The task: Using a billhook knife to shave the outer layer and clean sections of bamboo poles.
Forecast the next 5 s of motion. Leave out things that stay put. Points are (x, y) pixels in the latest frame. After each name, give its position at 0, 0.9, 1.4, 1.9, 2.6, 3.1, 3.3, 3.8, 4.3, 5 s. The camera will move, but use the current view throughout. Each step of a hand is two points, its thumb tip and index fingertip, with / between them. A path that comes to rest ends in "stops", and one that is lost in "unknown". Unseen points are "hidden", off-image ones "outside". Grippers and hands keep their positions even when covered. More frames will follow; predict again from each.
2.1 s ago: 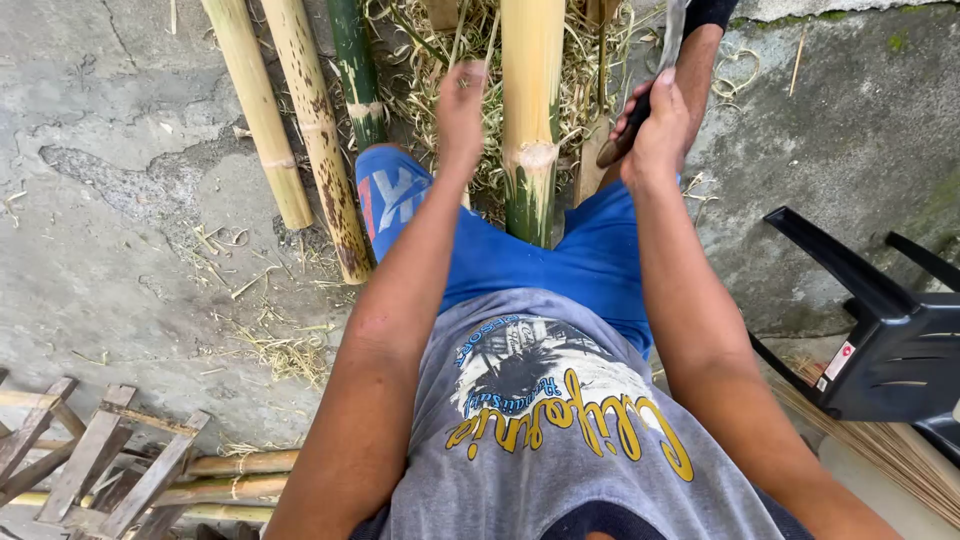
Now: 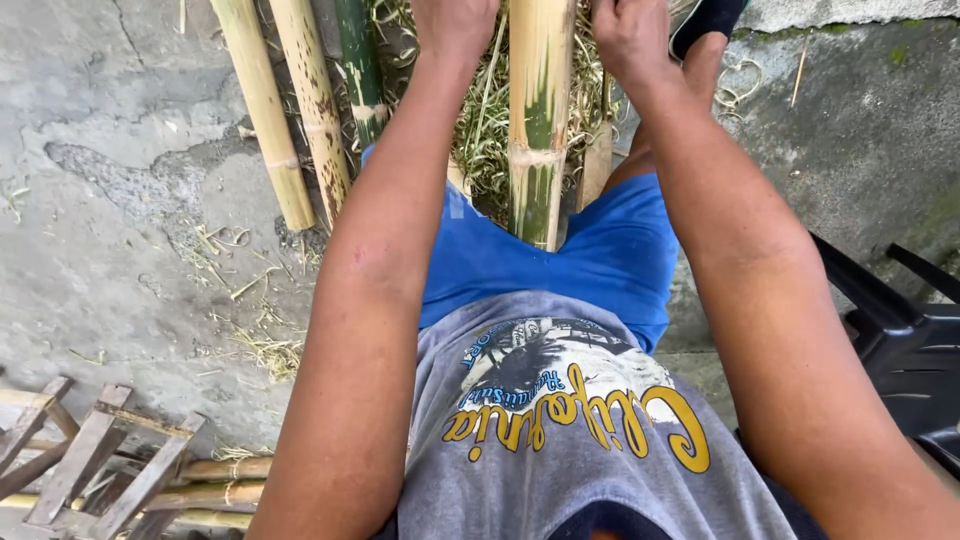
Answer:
curved billhook knife: hidden (568, 149) (562, 17) (570, 148) (576, 77) (572, 86) (571, 152) (568, 139) (572, 86) (572, 113)
left hand: outside/(479, 7) (511, 152)/(500, 156) (485, 11)/(477, 26) (510, 147)/(498, 156) (514, 79)/(508, 87) (513, 87)/(505, 92) (515, 153)/(507, 156) (509, 138)/(503, 141) (516, 84)/(505, 86) (512, 113)/(506, 116)
right hand: outside/(610, 10) (583, 149)/(599, 157) (579, 15)/(586, 15) (580, 152)/(593, 160) (594, 81)/(603, 87) (584, 83)/(602, 92) (581, 151)/(596, 156) (581, 142)/(593, 148) (582, 90)/(594, 102) (585, 119)/(592, 127)

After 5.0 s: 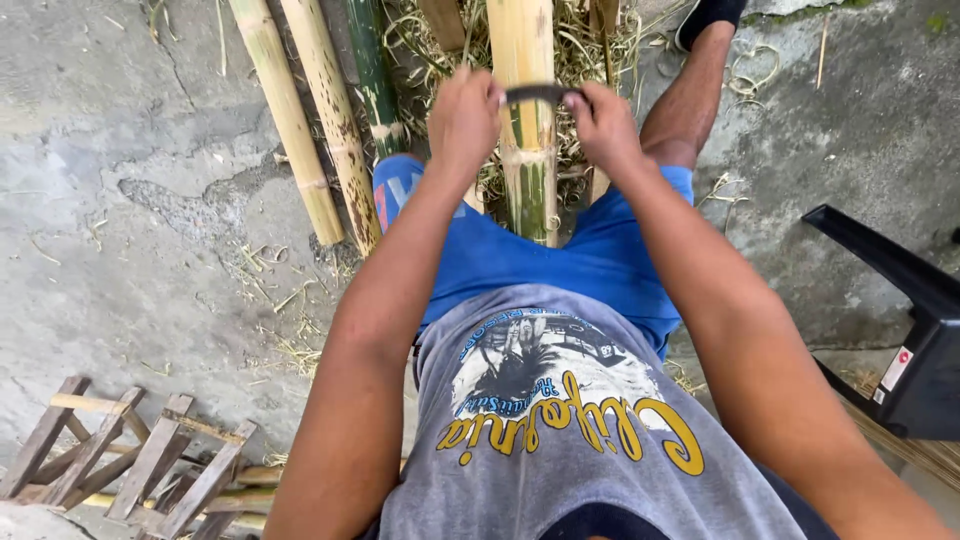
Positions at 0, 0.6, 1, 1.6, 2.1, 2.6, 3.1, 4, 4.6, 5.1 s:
curved billhook knife: (555, 93) (556, 86) (556, 196) (561, 166) (566, 137) (560, 86) (544, 29) outside (555, 160) (550, 23)
left hand: (496, 98)/(490, 101) (498, 93)/(483, 97) (500, 191)/(496, 195) outside/(473, 8) (508, 135)/(502, 146) (507, 100)/(502, 101) (491, 38)/(486, 45) (502, 8)/(497, 14) (503, 162)/(499, 163) unknown
right hand: (569, 98)/(579, 106) (568, 85)/(580, 94) (569, 201)/(577, 205) outside (577, 140)/(597, 147) (572, 91)/(588, 95) (551, 32)/(564, 29) (568, 7)/(593, 14) (567, 156)/(587, 162) (557, 26)/(564, 20)

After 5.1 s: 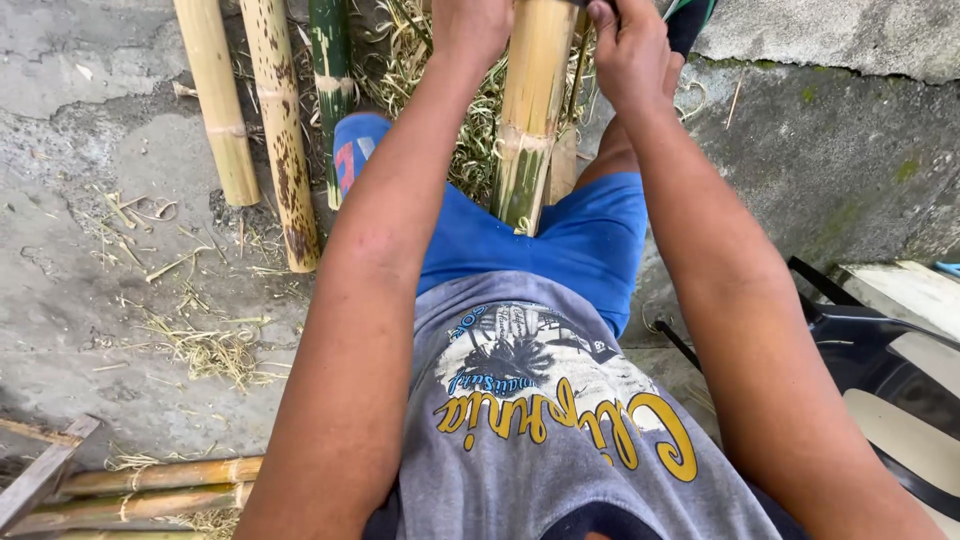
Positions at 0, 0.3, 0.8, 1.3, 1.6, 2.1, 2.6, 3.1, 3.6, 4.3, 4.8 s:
curved billhook knife: (588, 3) (559, 116) (557, 108) (552, 79) (546, 149) (570, 36) (556, 118) outside (555, 136) (552, 142) (565, 50)
right hand: (596, 7)/(601, 4) (572, 121)/(585, 130) (572, 114)/(586, 126) (564, 87)/(585, 97) (562, 140)/(576, 149) (582, 46)/(598, 61) (569, 127)/(578, 132) (585, 13)/(586, 27) (559, 151)/(567, 163) (564, 154)/(573, 160) (575, 64)/(587, 73)

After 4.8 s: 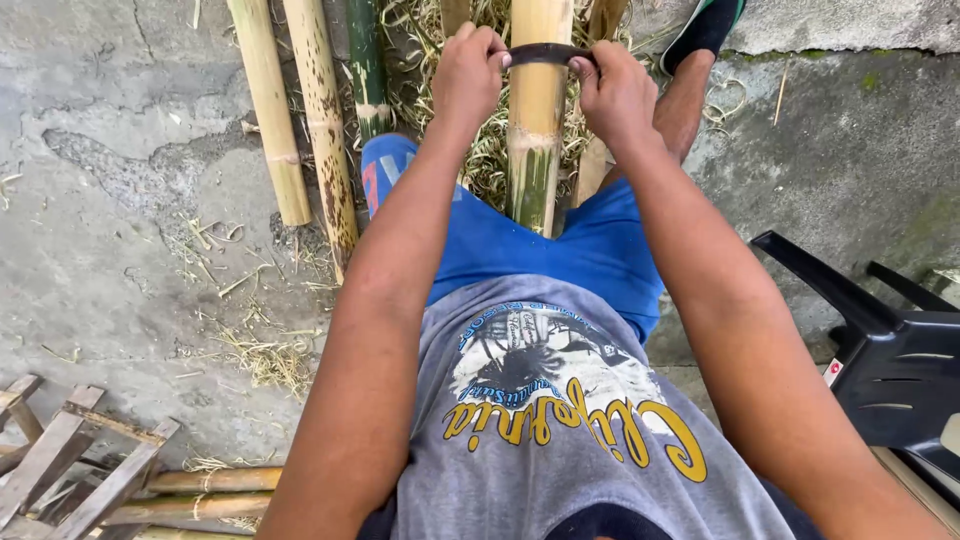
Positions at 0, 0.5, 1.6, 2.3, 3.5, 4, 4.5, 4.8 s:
curved billhook knife: (562, 54) (561, 116) (558, 128) (557, 171) (564, 103) (562, 105) (560, 107) (555, 184)
left hand: (504, 54)/(497, 61) (507, 113)/(502, 116) (503, 122)/(499, 122) (509, 158)/(508, 158) (514, 96)/(509, 97) (509, 98)/(505, 98) (503, 105)/(501, 109) (506, 178)/(501, 179)
right hand: (573, 67)/(588, 75) (577, 121)/(589, 128) (576, 138)/(586, 145) (571, 170)/(576, 173) (578, 117)/(586, 131) (576, 117)/(586, 125) (575, 114)/(587, 123) (571, 185)/(581, 191)

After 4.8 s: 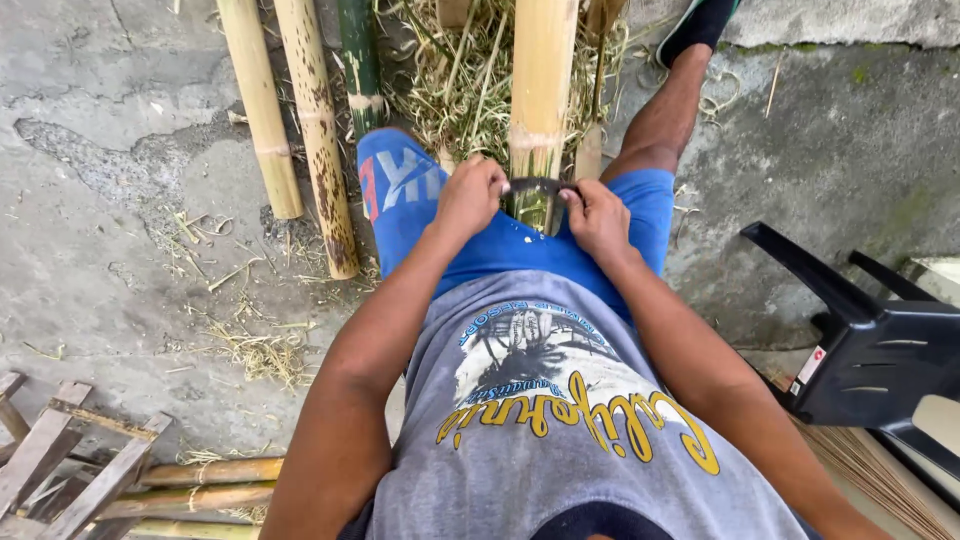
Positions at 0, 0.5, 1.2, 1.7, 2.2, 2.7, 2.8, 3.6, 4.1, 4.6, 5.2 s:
curved billhook knife: (552, 186) (664, 65) (678, 13) outside outside (583, 131) (580, 135) (569, 116) (575, 196) outside (582, 132)
thick, partly shaved bamboo pole: (538, 108) (545, 99) (523, 85) (545, 72) (550, 101) stops
left hand: (503, 180)/(498, 181) (582, 148)/(508, 102) (530, 161)/(522, 108) (551, 147)/(511, 91) unknown
right hand: (568, 188)/(578, 194) (664, 89)/(644, 109) (683, 31)/(658, 55) outside outside (595, 134)/(615, 147) (596, 148)/(614, 164) (587, 121)/(602, 131) (590, 195)/(605, 208) outside (598, 132)/(611, 145)

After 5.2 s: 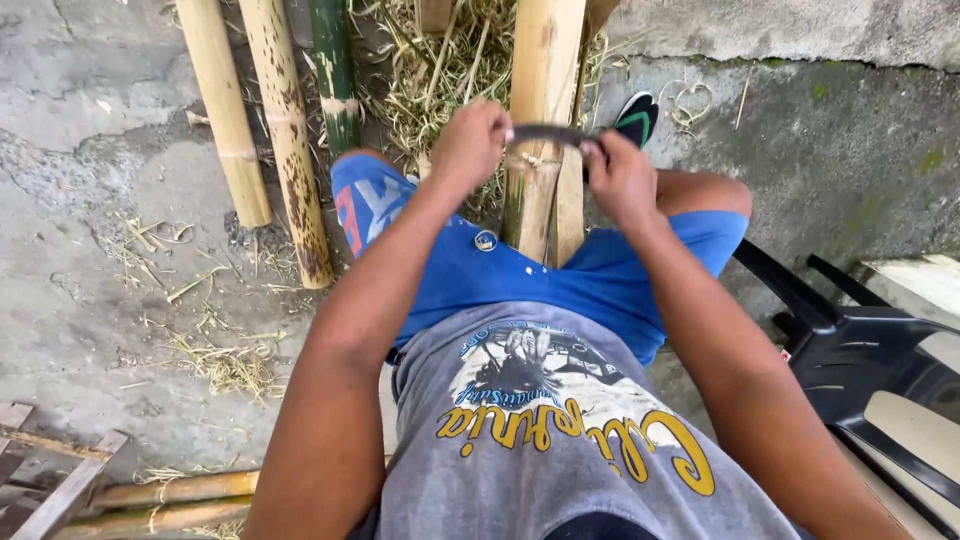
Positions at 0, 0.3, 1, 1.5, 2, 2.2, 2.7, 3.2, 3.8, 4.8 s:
curved billhook knife: (571, 137) (567, 150) (564, 121) (572, 88) (568, 73) outside (563, 133) (568, 73) (566, 39) (564, 91)
left hand: (503, 124)/(501, 129) (502, 139)/(501, 140) (507, 102)/(504, 109) (504, 83)/(500, 97) (501, 61)/(499, 64) outside (502, 120)/(499, 122) (501, 64)/(494, 73) (499, 25)/(494, 33) (508, 89)/(504, 91)
right hand: (587, 137)/(600, 150) (584, 156)/(594, 168) (582, 129)/(595, 142) (589, 113)/(593, 121) (585, 77)/(595, 88) outside (575, 137)/(589, 149) (584, 91)/(595, 106) (585, 47)/(594, 62) (577, 118)/(586, 134)

